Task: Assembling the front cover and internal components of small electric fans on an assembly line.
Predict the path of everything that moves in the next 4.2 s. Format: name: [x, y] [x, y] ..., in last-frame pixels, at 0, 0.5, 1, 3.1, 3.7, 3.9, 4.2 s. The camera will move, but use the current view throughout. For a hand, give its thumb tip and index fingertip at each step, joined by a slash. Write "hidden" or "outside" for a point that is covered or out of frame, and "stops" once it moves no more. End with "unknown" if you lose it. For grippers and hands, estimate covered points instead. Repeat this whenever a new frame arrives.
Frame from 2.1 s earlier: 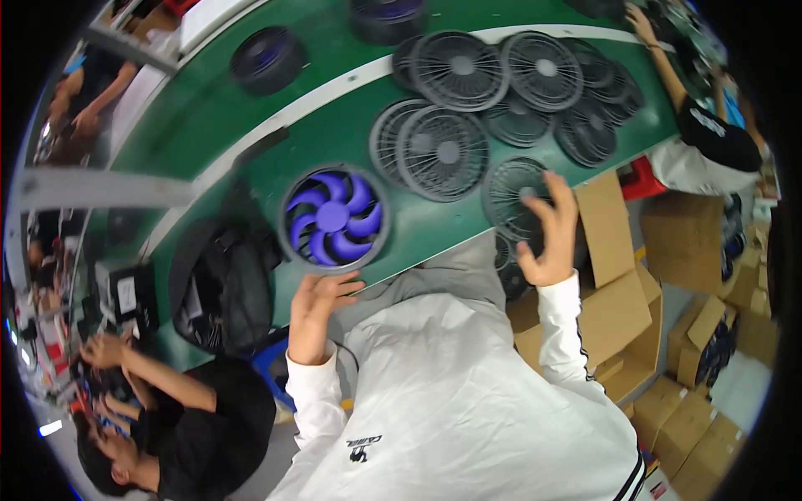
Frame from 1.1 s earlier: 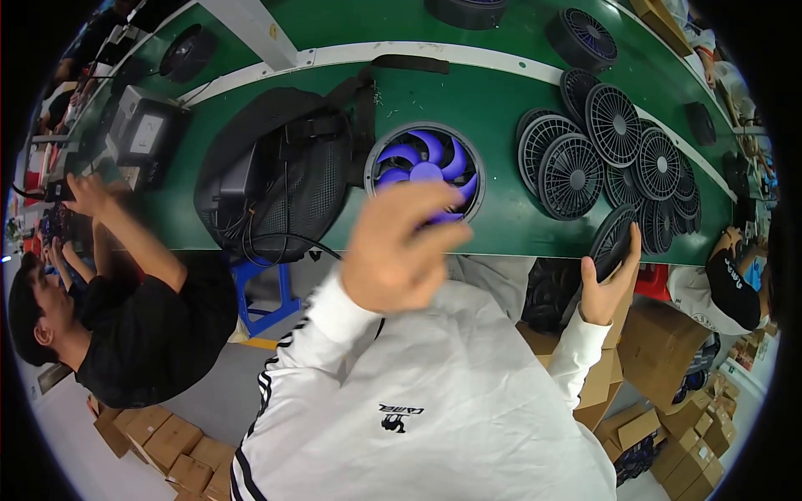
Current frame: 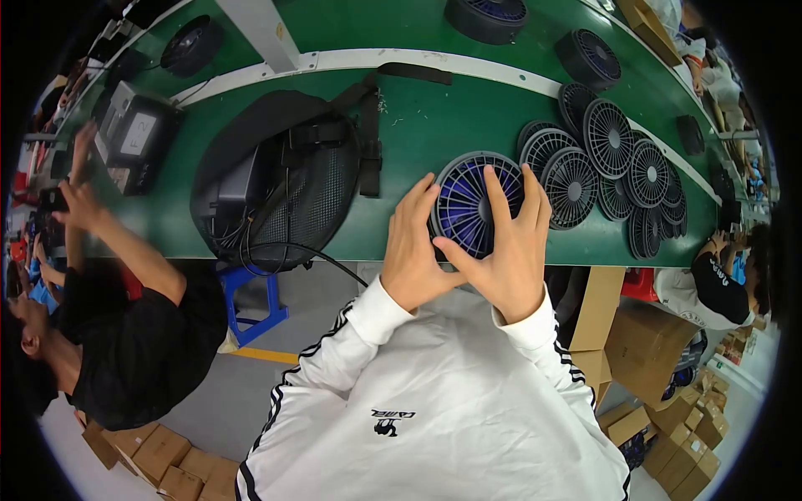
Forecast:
fan body with purple blades: [479, 209] [471, 223] [469, 221] [482, 226] outside [473, 16] [473, 16]
round black fan grille: [482, 205] [484, 223] [489, 223] [485, 227] outside [482, 11] [482, 11]
fan body with purple blades: hidden hidden hidden hidden [215, 33] [215, 33] [236, 11]
left hand: [475, 262]/[440, 181] [475, 277]/[444, 184] [478, 277]/[446, 185] [471, 288]/[453, 203] [419, 25]/outside [351, 10]/outside [260, 29]/[256, 24]
right hand: [443, 240]/[499, 166] [467, 274]/[472, 189] [457, 275]/[479, 183] [531, 223]/[570, 180] [509, 205]/[560, 175] [508, 208]/[563, 179] [512, 196]/[576, 181]

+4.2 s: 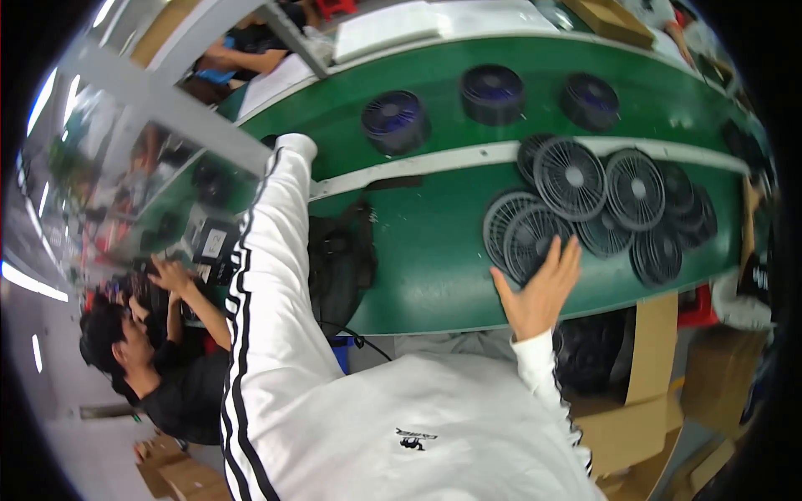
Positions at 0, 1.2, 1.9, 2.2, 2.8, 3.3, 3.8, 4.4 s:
fan body with purple blades: [271, 145] [380, 260] [408, 273] [405, 274] [412, 274] [403, 282] [404, 280] [410, 277]
round black fan grille: [540, 245] [529, 248] [575, 288] [570, 284] [578, 292] [423, 274] stops
left hand: [296, 155]/[293, 149] [341, 287]/[341, 268] [375, 314]/[377, 308] [368, 295]/[363, 278] [378, 247]/[375, 229] [445, 316]/[389, 245] [446, 318]/[393, 249] [444, 319]/[396, 256]
right hand: [500, 267]/[555, 234] [518, 274]/[543, 239] [567, 327]/[589, 295] [557, 303]/[586, 269] [552, 312]/[590, 266] [427, 321]/[413, 250] [433, 322]/[402, 265] [415, 309]/[404, 249]

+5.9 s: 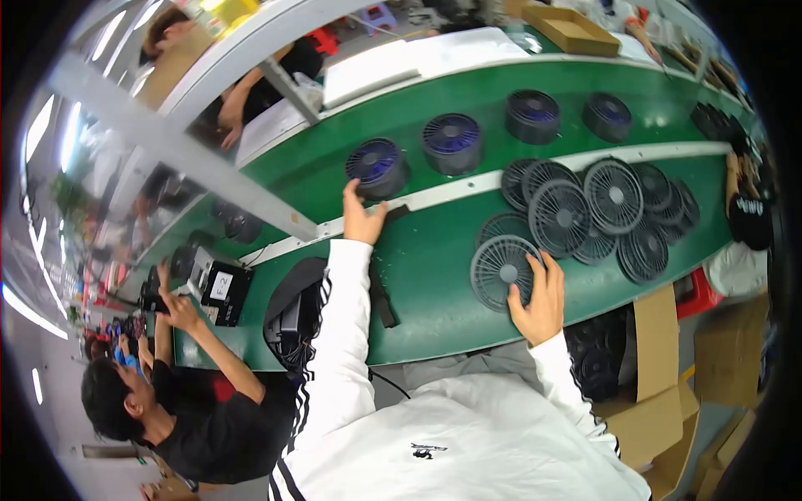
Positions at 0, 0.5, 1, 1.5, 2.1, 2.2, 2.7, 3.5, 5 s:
fan body with purple blades: [377, 169] [395, 166] stops
round black fan grille: [372, 160] [391, 157] stops
fan body with purple blades: hidden [238, 224] [238, 224] [238, 224] [241, 200] [241, 203] [235, 254] [432, 307] [450, 311]
round black fan grille: [506, 273] [517, 277] [518, 275] [518, 274] [513, 274] [514, 275] [514, 274] [524, 292] [437, 310]
left hand: [383, 202]/[355, 181] [407, 225]/[401, 216] [413, 225]/[406, 214] [407, 219]/[399, 210] [273, 218]/[260, 206] [278, 218]/[264, 202] [214, 279]/[216, 269] [384, 322]/[384, 305] [459, 352]/[406, 282]
right hand: [518, 289]/[532, 257] [531, 288]/[543, 257] [536, 288]/[545, 256] [536, 286]/[545, 256] [528, 287]/[541, 257] [529, 289]/[543, 260] [527, 289]/[538, 264] [538, 305]/[542, 280] [452, 352]/[418, 302]

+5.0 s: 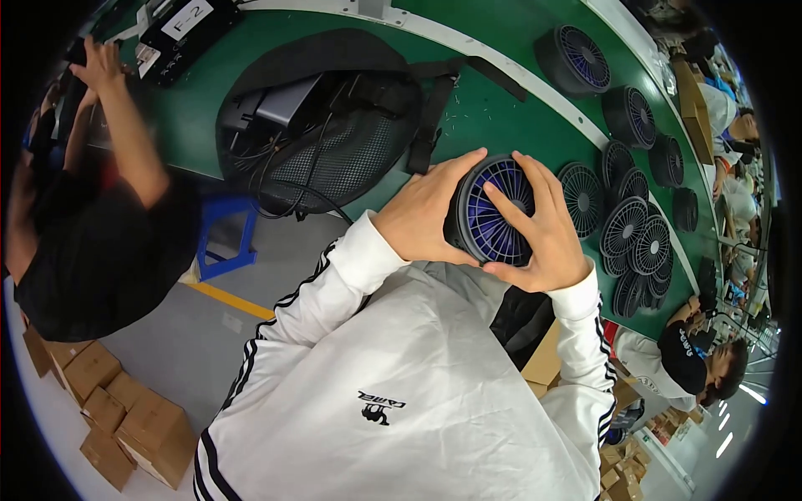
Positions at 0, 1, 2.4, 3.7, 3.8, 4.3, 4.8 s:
fan body with purple blades: [491, 212] [494, 207] [553, 46] stops
round black fan grille: [501, 210] [504, 209] [563, 40] stops
fan body with purple blades: hidden hidden outside [455, 184] [456, 189] [489, 203] [506, 210]
round black fan grille: [580, 200] [580, 200] [551, 217] [527, 225] [529, 235] [555, 247] [540, 241]
left hand: [473, 262]/[475, 149] [464, 259]/[467, 159] outside [384, 172]/[402, 149] [383, 173]/[396, 149] [462, 258]/[437, 148] [467, 231]/[479, 149]
right hand: [483, 264]/[486, 186] [514, 227]/[544, 173] [535, 255]/[549, 243] [501, 250]/[539, 221] [499, 260]/[541, 227] [511, 264]/[573, 223] [502, 287]/[558, 205]

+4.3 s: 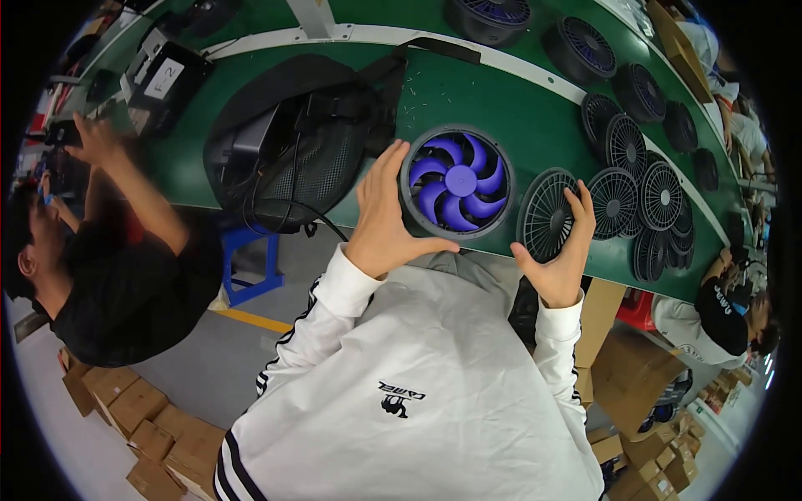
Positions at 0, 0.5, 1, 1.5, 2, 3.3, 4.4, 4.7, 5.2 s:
fan body with purple blades: [457, 182] [480, 185] [456, 192] [469, 199] [461, 197] outside outside stops
round black fan grille: [551, 217] [527, 212] [487, 194] [470, 193] [462, 190] outside outside stops
fan body with purple blades: hidden hidden hidden hidden hidden hidden outside outside [217, 37]
round black fan grille: [610, 204] [610, 204] [610, 204] [610, 204] [610, 204] [532, 200] stops
left hand: [453, 244]/[403, 142] [450, 216]/[444, 133] [451, 246]/[426, 142] [465, 253]/[430, 145] [464, 252]/[430, 153] outside outside [264, 9]/outside [171, 51]/[184, 46]
right hand: [507, 243]/[566, 188] [497, 267]/[538, 171] [459, 249]/[485, 158] unknown

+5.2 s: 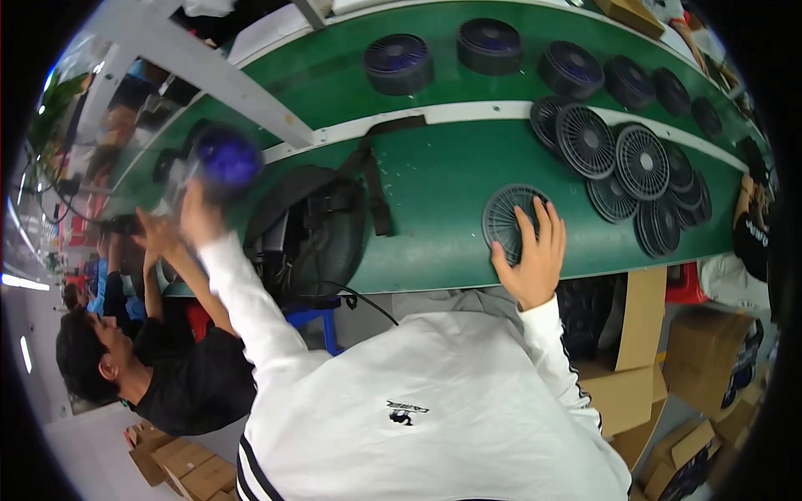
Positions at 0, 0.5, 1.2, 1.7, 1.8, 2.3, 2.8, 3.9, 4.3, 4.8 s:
fan body with purple blades: [227, 159] [442, 233] [456, 234] [459, 233] [459, 234] [458, 236] [445, 234] [444, 242] stops
round black fan grille: [519, 223] [535, 225] [555, 227] [559, 232] [557, 232] [565, 237] [461, 229] [467, 239] [464, 237] [454, 244]
left hand: [194, 176]/[203, 169] [369, 238]/[386, 218] [463, 295]/[407, 210] [463, 295]/[412, 209] [463, 295]/[415, 209] [467, 294]/[423, 209] [472, 289]/[426, 209] [471, 283]/[431, 210] [472, 287]/[431, 212] [473, 297]/[428, 220]
right hand: [502, 244]/[522, 208] [532, 264]/[534, 214] [552, 246]/[568, 206] [561, 256]/[572, 213] [558, 252]/[567, 208] [540, 259]/[565, 205] [450, 273]/[461, 197] [446, 277]/[467, 198] [448, 274]/[455, 201] [438, 279]/[453, 208]

